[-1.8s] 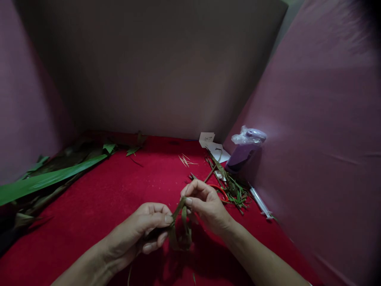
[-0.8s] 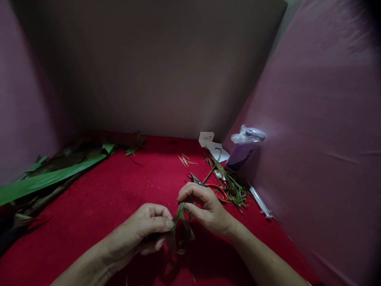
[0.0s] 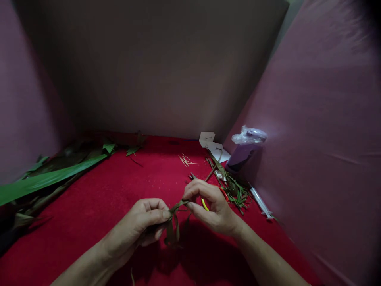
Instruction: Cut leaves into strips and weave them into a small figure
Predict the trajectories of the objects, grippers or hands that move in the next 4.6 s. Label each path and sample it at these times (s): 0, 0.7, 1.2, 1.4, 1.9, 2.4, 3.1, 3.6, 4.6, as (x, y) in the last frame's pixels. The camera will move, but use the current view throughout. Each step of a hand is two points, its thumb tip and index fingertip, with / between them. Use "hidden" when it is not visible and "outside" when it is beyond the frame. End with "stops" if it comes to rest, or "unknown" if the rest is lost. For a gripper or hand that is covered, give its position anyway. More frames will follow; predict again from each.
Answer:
woven green leaf strip figure: (174, 214) (176, 213) (176, 209) (174, 206) (173, 203) (172, 202) (173, 201) (173, 203) (179, 209)
left hand: (173, 210)/(166, 221) (176, 213)/(168, 223) (175, 209)/(166, 219) (172, 204)/(165, 217) (170, 202)/(168, 212) (169, 203)/(168, 212) (169, 205)/(168, 212) (170, 210)/(175, 215) (170, 218)/(178, 217)
right hand: (190, 204)/(186, 204) (185, 210)/(187, 207) (187, 211)/(187, 202) (184, 204)/(187, 200) (183, 200)/(185, 203) (184, 205)/(181, 202) (178, 202)/(174, 206) (179, 204)/(173, 214) (188, 189)/(181, 197)

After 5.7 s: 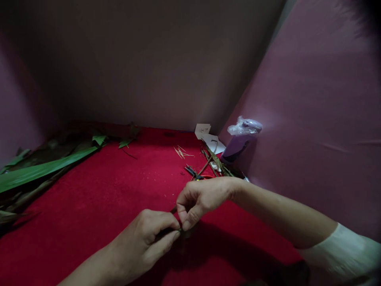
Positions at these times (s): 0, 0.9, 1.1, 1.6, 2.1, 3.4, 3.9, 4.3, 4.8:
woven green leaf strip figure: (181, 231) (184, 242) (182, 242) (174, 209) (172, 204) (171, 206) (174, 208) stops
left hand: (177, 232)/(180, 245) (180, 242)/(171, 258) (175, 245)/(176, 259) (175, 207)/(170, 219) (172, 203)/(169, 214) (169, 209)/(174, 214) (173, 209)/(174, 219) (172, 212)/(173, 225) (171, 213)/(172, 226)
right hand: (188, 228)/(191, 228) (188, 233)/(183, 241) (192, 233)/(186, 248) (197, 203)/(195, 207) (177, 209)/(174, 212) (182, 196)/(183, 196) (187, 204)/(183, 202) (188, 202)/(183, 201) (188, 196)/(184, 194)

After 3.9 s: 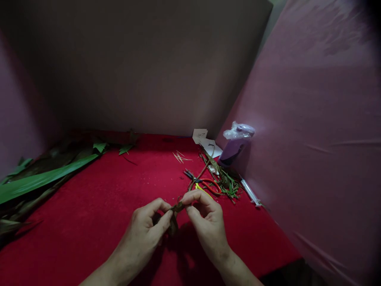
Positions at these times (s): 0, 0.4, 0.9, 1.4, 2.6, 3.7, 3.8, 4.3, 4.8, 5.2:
left hand: (175, 211)/(175, 221) (174, 214)/(174, 227) (173, 215)/(173, 228) (171, 215)/(173, 226) (169, 219)/(171, 229) (171, 222)/(183, 208) (170, 222)/(182, 207) (168, 219)/(179, 202) (168, 209)/(168, 195) (169, 207)/(171, 208)
right hand: (187, 206)/(184, 204) (188, 204)/(183, 203) (189, 198)/(185, 196) (186, 200)/(186, 200) (186, 200)/(187, 203) (188, 203)/(188, 203) (188, 203)/(188, 202) (188, 200)/(184, 198) (180, 202)/(178, 205) (175, 208)/(177, 209)

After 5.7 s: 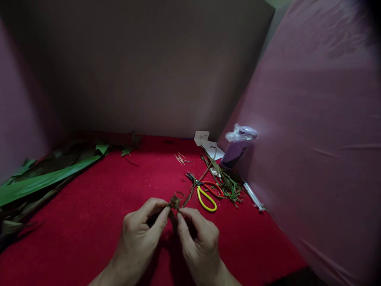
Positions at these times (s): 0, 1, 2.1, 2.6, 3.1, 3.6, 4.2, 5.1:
woven green leaf strip figure: (174, 206) (172, 206) (174, 210) (173, 212) (174, 214) (174, 214) (178, 212) (176, 212)
left hand: (169, 211)/(172, 209) (171, 205)/(168, 210) (173, 204)/(171, 215) (171, 207)/(169, 216) (173, 205)/(170, 218) (173, 206)/(168, 221) (177, 207)/(175, 218) (180, 211)/(176, 216)
right hand: (179, 220)/(176, 216) (176, 208)/(175, 221) (179, 208)/(179, 221) (178, 211)/(181, 225) (177, 213)/(180, 226) (178, 213)/(180, 227) (181, 208)/(184, 219) (181, 210)/(178, 220)

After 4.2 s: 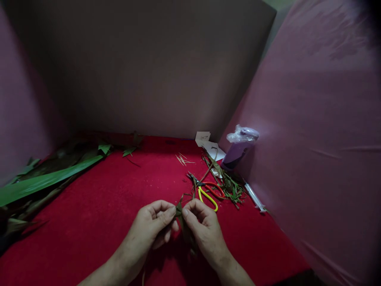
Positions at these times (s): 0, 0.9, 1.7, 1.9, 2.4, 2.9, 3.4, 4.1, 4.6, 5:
woven green leaf strip figure: (179, 212) (178, 211) (180, 213) (179, 214) (179, 214) (176, 211) (178, 213) (183, 224) (179, 216) (183, 220)
left hand: (178, 207)/(177, 218) (181, 211)/(178, 216) (183, 211)/(178, 216) (181, 210)/(177, 219) (179, 210)/(175, 218) (175, 207)/(174, 210) (178, 219)/(175, 222) (178, 239)/(190, 236) (174, 234)/(183, 232) (172, 232)/(183, 225)
right hand: (182, 208)/(186, 219) (182, 210)/(180, 220) (183, 213)/(182, 223) (182, 214)/(181, 224) (181, 211)/(182, 220) (182, 208)/(175, 211) (185, 197)/(183, 204) (181, 216)/(181, 203) (183, 222)/(188, 210) (187, 231)/(192, 224)

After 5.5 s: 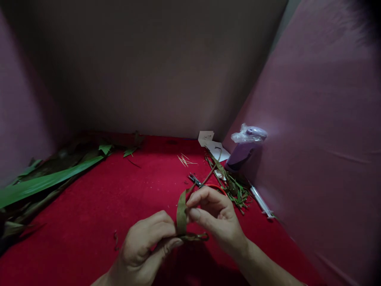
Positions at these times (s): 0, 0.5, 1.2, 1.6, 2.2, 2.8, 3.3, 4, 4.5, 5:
woven green leaf strip figure: (182, 227) (183, 234) (185, 233) (184, 238) (185, 233) (175, 217) (161, 201) (162, 174) (174, 201) (181, 218)
scissors with red and yellow handles: (203, 186) (203, 186) (203, 186) (203, 186) (203, 186) (203, 186) (201, 195) (199, 200) stops
left hand: (177, 239)/(188, 244) (182, 238)/(184, 250) (178, 236)/(181, 241) (177, 243)/(183, 237) (180, 255)/(187, 243) (165, 234)/(173, 220) (151, 215)/(159, 204) (153, 187)/(160, 178) (160, 220)/(170, 207) (162, 245)/(177, 224)
right hand: (190, 213)/(190, 208) (192, 221)/(179, 220) (194, 238)/(192, 239) (198, 247)/(194, 249) (188, 225)/(203, 243) (194, 221)/(200, 222) (208, 186)/(204, 193) (188, 152)/(188, 155) (182, 204)/(189, 226) (194, 230)/(206, 237)

